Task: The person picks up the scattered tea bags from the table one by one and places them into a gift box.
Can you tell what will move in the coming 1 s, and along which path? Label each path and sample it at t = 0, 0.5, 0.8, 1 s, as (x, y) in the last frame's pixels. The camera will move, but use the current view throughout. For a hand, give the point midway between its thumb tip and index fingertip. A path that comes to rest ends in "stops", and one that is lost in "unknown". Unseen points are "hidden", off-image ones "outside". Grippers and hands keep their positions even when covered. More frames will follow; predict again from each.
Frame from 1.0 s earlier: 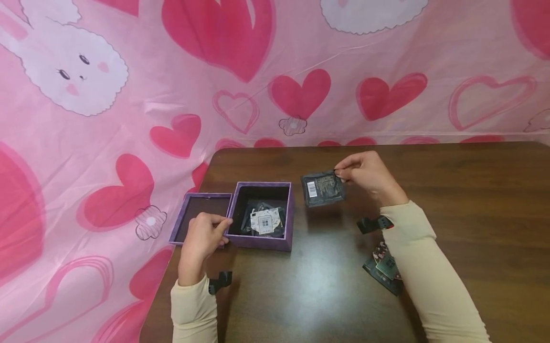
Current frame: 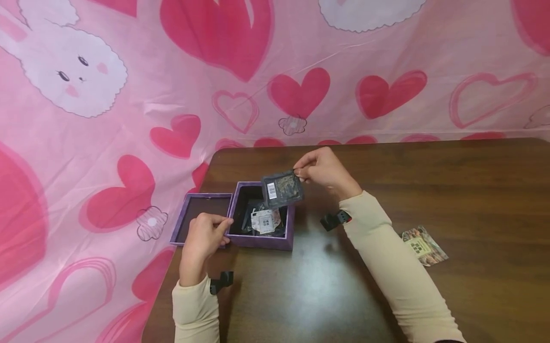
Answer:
black tea bag with barcode: (282, 190) (262, 201) (259, 216) (259, 216)
right hand: (296, 172) (273, 181) (277, 185) (282, 185)

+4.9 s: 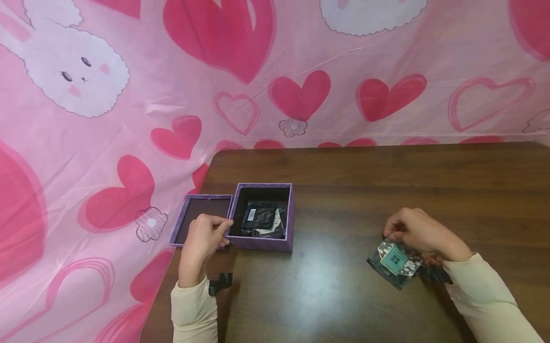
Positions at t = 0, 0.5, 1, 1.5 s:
tea bag with teal label: (394, 262) (387, 251) (363, 235) (330, 223)
right hand: (391, 240) (393, 228) (371, 213) (339, 201)

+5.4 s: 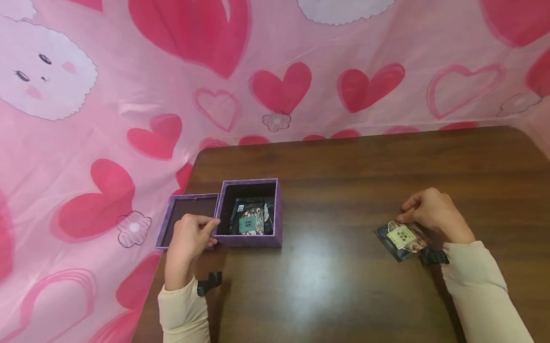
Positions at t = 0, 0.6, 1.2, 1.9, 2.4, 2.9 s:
tea bag with yellow label: (402, 237) (398, 235) (378, 213) (343, 203) (305, 199) (273, 198)
right hand: (403, 217) (405, 217) (391, 196) (351, 184) (315, 179) (281, 178)

